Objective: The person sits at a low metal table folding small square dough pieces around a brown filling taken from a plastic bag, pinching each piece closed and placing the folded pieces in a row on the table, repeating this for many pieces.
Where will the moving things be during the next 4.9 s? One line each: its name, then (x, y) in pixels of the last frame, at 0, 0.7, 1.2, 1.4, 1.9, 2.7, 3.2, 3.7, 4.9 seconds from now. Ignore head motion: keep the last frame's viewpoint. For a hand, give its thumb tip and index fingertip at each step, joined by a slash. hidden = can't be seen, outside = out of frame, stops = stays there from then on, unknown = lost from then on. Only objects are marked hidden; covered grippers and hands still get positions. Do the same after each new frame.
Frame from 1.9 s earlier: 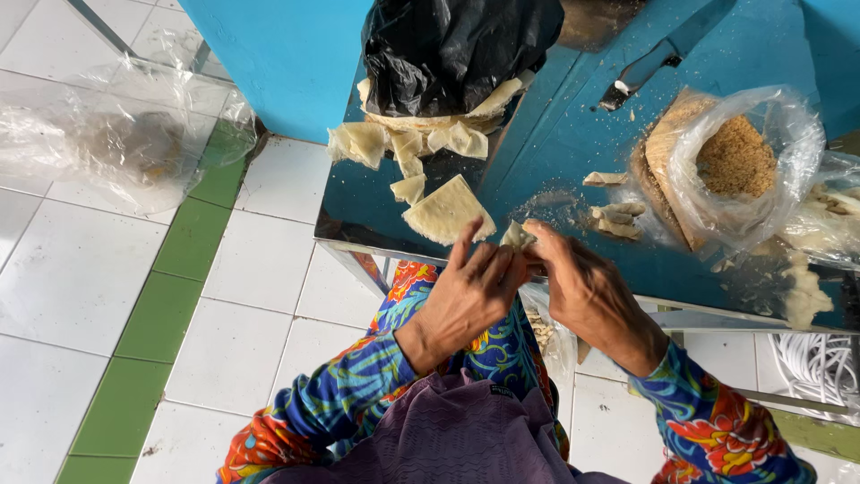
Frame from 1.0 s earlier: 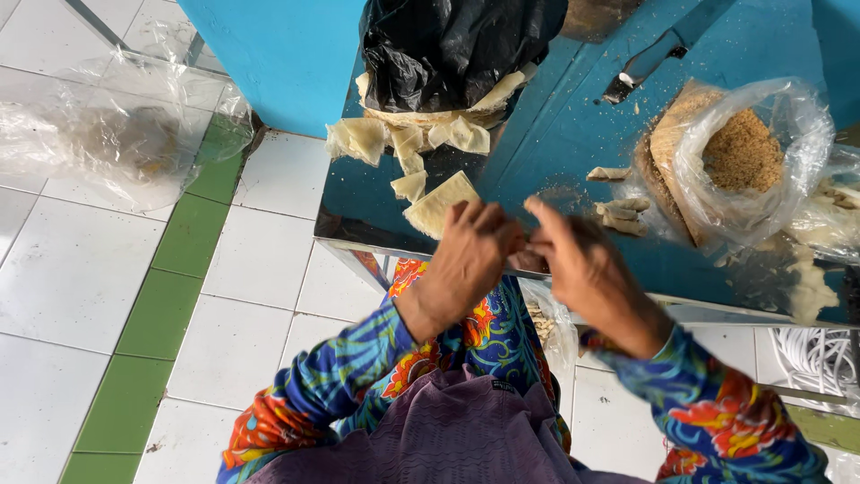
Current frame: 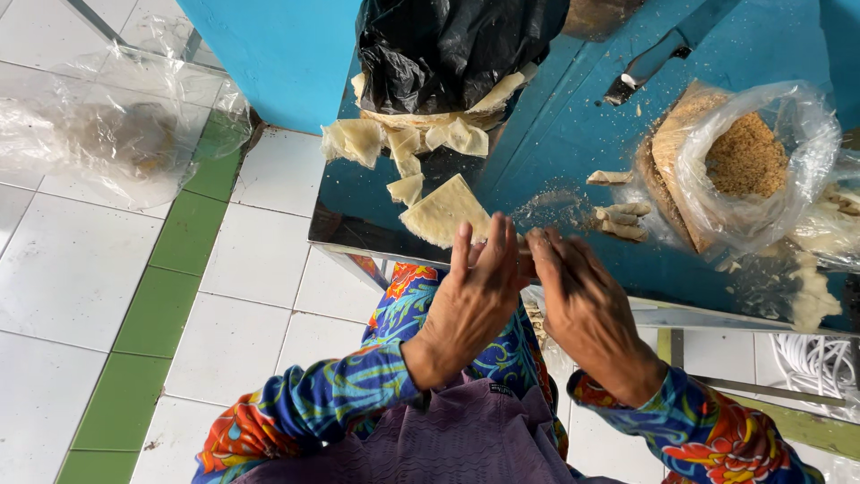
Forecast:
pale dough wrapper: (524, 245) (605, 194) (614, 189) stops
pale dough wrapper: hidden hidden (456, 214) (474, 186) (533, 252) stops
left hand: (512, 282)/(518, 235) (429, 244)/(441, 208) (432, 253)/(451, 220) (448, 243)/(455, 218) (507, 291)/(515, 256) (481, 287)/(506, 263) (485, 291)/(513, 266) (489, 294)/(517, 268) (484, 290)/(514, 266)
right hand: (551, 275)/(540, 232) (620, 214)/(620, 153) (480, 212)/(480, 153) (501, 190)/(503, 144) (593, 272)/(599, 228) (799, 326)/(774, 288) (579, 255)/(528, 227) (575, 232)/(522, 212) (572, 247)/(556, 219)

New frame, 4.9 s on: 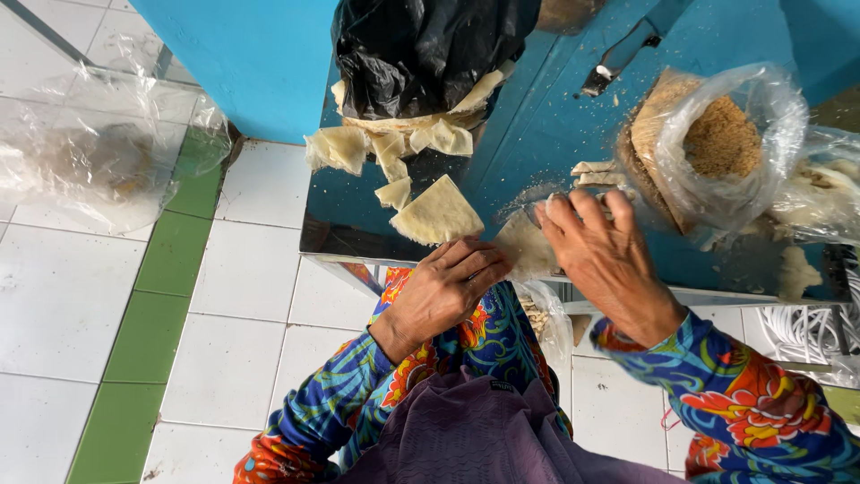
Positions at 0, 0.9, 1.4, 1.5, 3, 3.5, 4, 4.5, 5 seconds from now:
right hand: (562, 239)/(544, 212) (662, 156)/(673, 132) (680, 171)/(685, 128) (694, 154)/(702, 119) (557, 264)/(553, 240) (548, 271)/(542, 257) (545, 278)/(535, 270) (556, 263)/(587, 198) (553, 268)/(557, 209)

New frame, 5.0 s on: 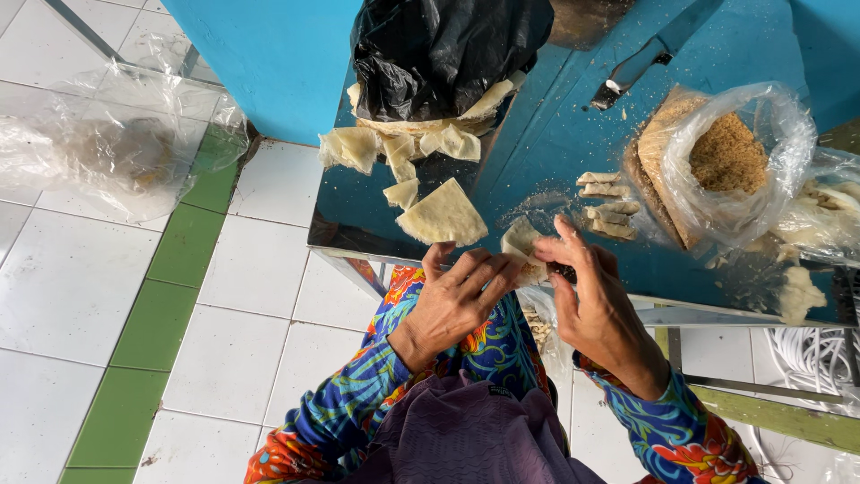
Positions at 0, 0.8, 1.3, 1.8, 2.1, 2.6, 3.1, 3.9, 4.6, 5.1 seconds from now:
pale dough wrapper: (524, 247) (523, 237) (523, 238) (523, 241) (521, 229) (524, 233) (525, 229) (522, 217) (599, 198) (599, 198)
pale dough wrapper: hidden hidden hidden hidden hidden hidden hidden hidden (437, 212) (465, 199)
left hand: (496, 286)/(515, 259) (504, 269)/(511, 248) (517, 241)/(509, 234) (502, 247)/(505, 246) (499, 255)/(509, 241) (500, 257)/(508, 237) (501, 247)/(503, 239) (498, 225)/(493, 171) (413, 197)/(416, 179) (441, 221)/(441, 207)
right hand: (555, 277)/(562, 217) (535, 274)/(535, 216) (540, 249)/(531, 177) (537, 251)/(534, 192) (549, 244)/(536, 196) (538, 251)/(541, 207) (537, 250)/(537, 200) (571, 247)/(547, 175) (449, 246)/(449, 184) (488, 197)/(496, 156)

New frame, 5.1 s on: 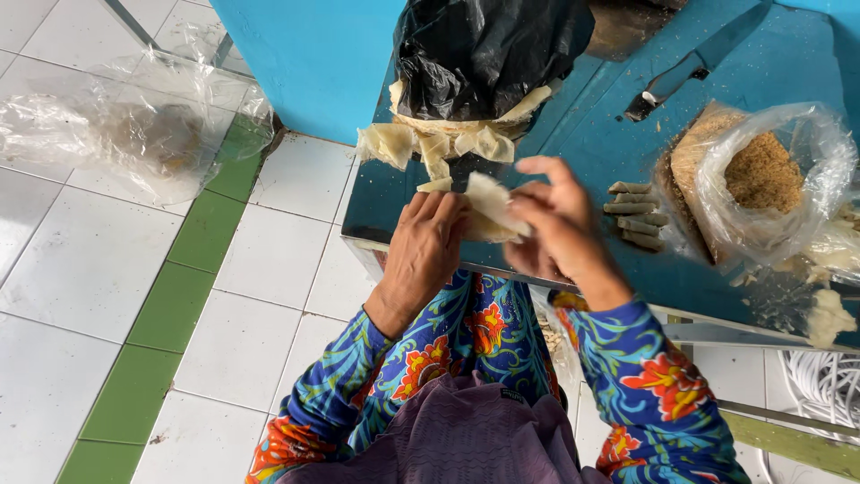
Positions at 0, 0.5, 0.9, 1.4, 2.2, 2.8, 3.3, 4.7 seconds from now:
pale dough wrapper: (493, 202) (550, 254) (550, 254) (550, 254) (550, 254) (550, 254) (546, 250) (549, 235)
left hand: (467, 221)/(468, 207) (521, 288)/(533, 254) (519, 288)/(525, 262) (513, 277)/(519, 259) (509, 280)/(514, 264) (516, 282)/(517, 266) (518, 277)/(516, 266) (525, 273)/(532, 255)
right hand: (514, 201)/(524, 161) (595, 253)/(575, 214) (583, 265)/(539, 218) (769, 191)/(752, 167) (729, 176)/(739, 145) (536, 258)/(542, 232) (570, 277)/(576, 248) (558, 277)/(560, 219)

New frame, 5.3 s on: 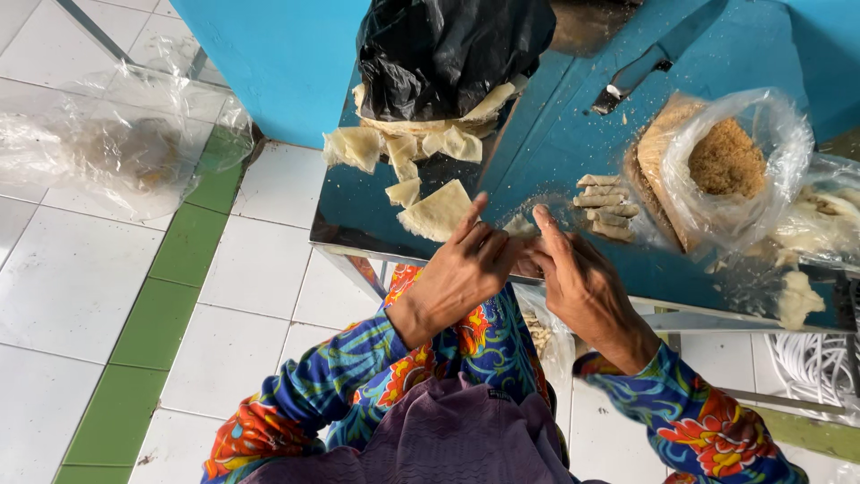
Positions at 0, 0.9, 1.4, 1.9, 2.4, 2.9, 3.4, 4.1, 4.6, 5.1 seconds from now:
pale dough wrapper: (520, 229) (520, 231) (520, 217) (586, 194) hidden hidden hidden hidden hidden hidden
pale dough wrapper: hidden hidden hidden hidden (452, 208) (512, 234) (510, 238) (509, 247) (524, 242) (524, 242)
pale dough wrapper: hidden hidden hidden hidden (451, 205) (511, 231) (512, 236) (523, 226) (594, 179) (518, 233)
left hand: (495, 258)/(509, 238) (496, 256)/(500, 240) (526, 230)/(512, 171) (424, 235)/(433, 206) (441, 252)/(451, 227) (460, 261)/(475, 234) (487, 294)/(507, 263) (492, 298)/(518, 262) (497, 294)/(525, 256) (501, 271)/(509, 250)
right hand: (541, 258)/(539, 209) (540, 250)/(540, 199) (560, 252)/(534, 183) (594, 217)/(601, 144) (474, 206)/(479, 166) (535, 248)/(535, 197) (540, 242)/(542, 203) (547, 226)/(552, 186) (609, 165)/(623, 117) (544, 262)/(549, 217)

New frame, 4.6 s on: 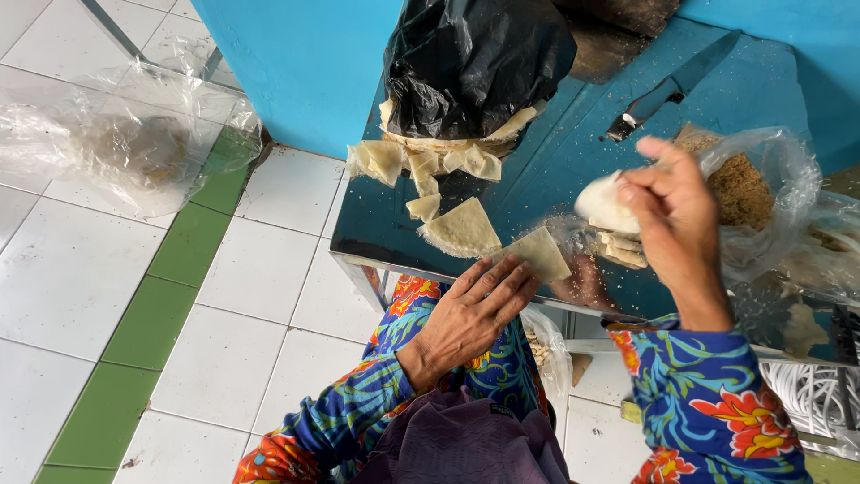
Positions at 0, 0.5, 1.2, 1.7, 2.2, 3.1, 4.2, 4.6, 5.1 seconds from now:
pale dough wrapper: (607, 204) (532, 253) (536, 266) stops
left hand: (504, 311)/(534, 275) (510, 289)/(520, 268) (470, 295)/(496, 278) (487, 298)/(507, 275) (487, 301)/(514, 277) (488, 294)/(513, 275) (487, 298)/(506, 277) (495, 296)/(508, 275) (483, 297)/(511, 277)
right hand: (621, 191)/(636, 145) (553, 282)/(561, 239) (799, 381)/(787, 340) (759, 336)/(721, 315) (563, 273)/(532, 245) (582, 246)/(550, 240) (700, 204)/(716, 178) (712, 210)/(721, 180) (599, 248)/(606, 221)

